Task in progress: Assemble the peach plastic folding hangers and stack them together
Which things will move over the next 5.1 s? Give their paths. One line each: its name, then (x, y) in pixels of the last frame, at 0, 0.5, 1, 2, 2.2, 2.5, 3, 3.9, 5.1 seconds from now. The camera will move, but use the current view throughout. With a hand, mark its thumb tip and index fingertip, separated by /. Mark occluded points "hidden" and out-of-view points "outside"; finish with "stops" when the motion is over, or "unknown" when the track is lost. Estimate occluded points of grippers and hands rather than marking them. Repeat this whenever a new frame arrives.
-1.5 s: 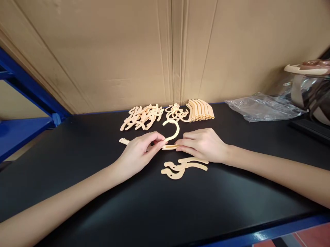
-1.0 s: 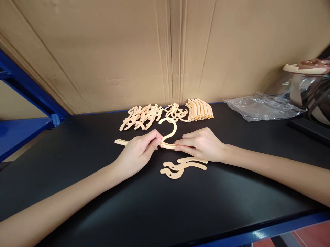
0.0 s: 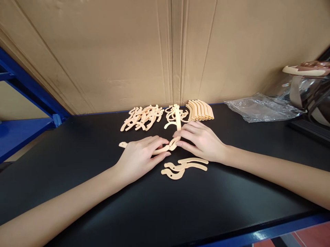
peach folding hanger body with hook: (173, 143) (181, 139) (182, 141) (180, 142) (180, 142) (180, 145) (177, 139) (177, 139) (180, 134)
peach notched hanger end piece: (185, 164) (185, 164) (185, 164) (171, 152) (159, 142) (150, 148) (164, 150) (163, 151) (166, 154)
left hand: (170, 152)/(166, 148) (168, 148)/(168, 148) (168, 153)/(174, 152) (163, 134)/(160, 143) (159, 128)/(155, 136) (158, 126)/(157, 138) (168, 151)/(155, 159) (174, 156)/(159, 158) (172, 154)/(162, 158)
right hand: (177, 143)/(175, 140) (194, 134)/(183, 139) (193, 133)/(184, 138) (186, 135)/(182, 140) (187, 136)/(182, 141) (179, 151)/(178, 147) (178, 146)/(179, 147) (177, 153)/(179, 149) (177, 155)/(179, 152)

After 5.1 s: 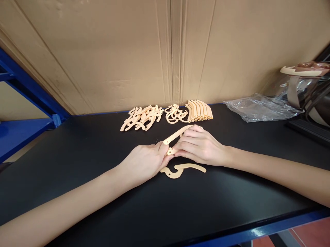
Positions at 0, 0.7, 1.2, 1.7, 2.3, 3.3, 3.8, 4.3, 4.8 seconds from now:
peach folding hanger body with hook: (179, 133) (181, 131) (180, 132) (177, 136) (177, 136) (174, 147) (177, 157) (181, 153) (182, 153)
peach notched hanger end piece: (166, 154) (167, 154) hidden hidden hidden (151, 138) (150, 137) (157, 133) (166, 138)
left hand: (171, 153)/(162, 157) (171, 157)/(158, 161) (173, 155)/(160, 158) (171, 156)/(160, 158) (170, 156)/(160, 160) (155, 139)/(162, 143) (156, 140)/(154, 142) (170, 153)/(155, 144) (171, 156)/(165, 138)
right hand: (177, 154)/(178, 151) (177, 153)/(179, 150) (176, 154)/(178, 150) (175, 155)/(179, 153) (175, 157)/(179, 153) (178, 161)/(177, 151) (179, 147)/(175, 146) (186, 134)/(178, 137) (187, 133)/(180, 136)

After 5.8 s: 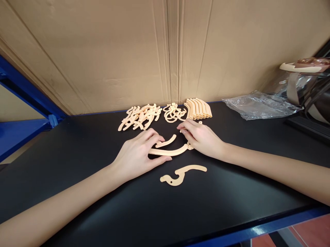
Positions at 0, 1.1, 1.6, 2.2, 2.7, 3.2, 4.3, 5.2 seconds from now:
peach folding hanger body with hook: (178, 150) (175, 155) (154, 152) (153, 148) (159, 146) (160, 146) (166, 143) (166, 143)
peach notched hanger end piece: (163, 143) (161, 133) (158, 131) (157, 133) hidden hidden hidden hidden
peach notched hanger end piece: (183, 173) (183, 173) (174, 169) (184, 139) (185, 139) (184, 132) (181, 138) (184, 138)
left hand: (170, 157)/(163, 143) (164, 146)/(167, 141) (153, 137)/(160, 136) (147, 136)/(157, 140) (167, 151)/(167, 141) (166, 150)/(158, 155) (166, 151)/(172, 147) (166, 150)/(175, 144)
right hand: (185, 130)/(179, 131) (180, 146)/(171, 144) (179, 174)/(176, 169) (186, 126)/(188, 136) (176, 144)/(180, 140) (182, 130)/(187, 133) (177, 142)/(183, 145) (176, 142)/(187, 144)

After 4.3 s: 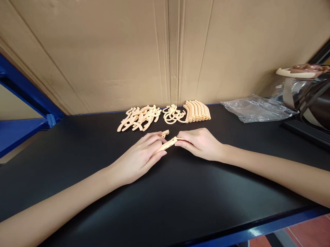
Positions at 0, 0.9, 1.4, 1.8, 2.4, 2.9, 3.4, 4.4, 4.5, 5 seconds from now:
peach folding hanger body with hook: (165, 145) (166, 145) (167, 147) (167, 149) (168, 149) (168, 148) (168, 149) (161, 153) (160, 153) (162, 162)
peach notched hanger end piece: (180, 139) (183, 140) (184, 142) (183, 145) (182, 146) (182, 145) (182, 148) (178, 129) (176, 130) (171, 150)
left hand: (165, 153)/(172, 148) (166, 151)/(174, 145) (165, 154)/(174, 148) (166, 157)/(175, 151) (167, 156)/(174, 152) (167, 155)/(173, 153) (167, 156)/(172, 155) (160, 143)/(161, 139) (160, 144)/(160, 139) (160, 140)/(160, 138)
right hand: (176, 144)/(182, 146) (175, 144)/(186, 146) (178, 147)/(186, 149) (179, 149)/(185, 151) (178, 150)/(184, 149) (177, 149)/(181, 148) (177, 150)/(185, 150) (186, 133)/(180, 136) (186, 134)/(180, 138) (177, 174)/(177, 156)

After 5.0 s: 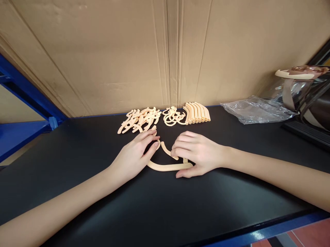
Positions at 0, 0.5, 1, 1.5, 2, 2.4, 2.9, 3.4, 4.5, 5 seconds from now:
peach folding hanger body with hook: (161, 165) (161, 158) (167, 153) (174, 151) (169, 151) (169, 151) (170, 152) (174, 149) (177, 149) (180, 149)
peach notched hanger end piece: hidden hidden hidden (164, 147) (163, 154) (163, 154) (163, 154) (167, 153) (170, 153) (173, 153)
peach notched hanger end piece: (171, 152) (166, 159) (173, 153) (175, 140) (165, 144) (166, 144) (164, 145) (168, 144) (171, 144) (174, 144)
curved peach hanger arm: (206, 110) (206, 110) (206, 110) (206, 110) (206, 110) (206, 110) (206, 110) (206, 110) (207, 108) (209, 101)
left hand: (160, 143)/(160, 140) (155, 142)/(160, 137) (155, 145)/(165, 139) (159, 153)/(169, 139) (167, 161)/(168, 140) (167, 162)/(165, 141) (159, 160)/(166, 142) (159, 159)/(166, 143) (164, 160)/(167, 146) (168, 161)/(170, 138)
right hand: (177, 176)/(176, 159) (183, 163)/(173, 162) (183, 146)/(173, 147) (177, 142)/(178, 142) (175, 167)/(162, 147) (174, 165)/(162, 150) (174, 162)/(163, 143) (177, 140)/(170, 132) (205, 110)/(209, 105) (209, 105)/(211, 97)

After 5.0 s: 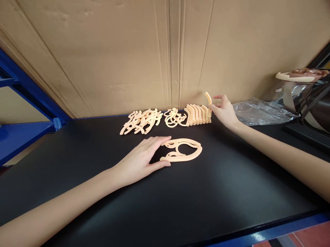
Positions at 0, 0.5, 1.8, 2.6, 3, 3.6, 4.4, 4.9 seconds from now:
peach folding hanger body with hook: (182, 150) (186, 154) (185, 155) (185, 155) (185, 155) (185, 155) (176, 149) (171, 146)
peach notched hanger end piece: (175, 154) (178, 158) (177, 158) (177, 158) (177, 158) (176, 160) (168, 154) hidden
curved peach hanger arm: (210, 103) (188, 119) (169, 135) (167, 136) (171, 140) (208, 99) (206, 110) (207, 112)
left hand: (170, 161)/(172, 139) (170, 162)/(174, 141) (161, 142)/(160, 145) (154, 139)/(155, 144) (159, 141)/(160, 141) (170, 163)/(172, 136) (166, 158)/(171, 140) (159, 155)/(166, 145)
right hand: (210, 107)/(212, 99) (194, 123)/(186, 118) (185, 136)/(176, 134) (181, 139)/(180, 132) (180, 143)/(175, 134) (215, 102)/(211, 102) (206, 107)/(204, 115) (208, 111)/(206, 110)

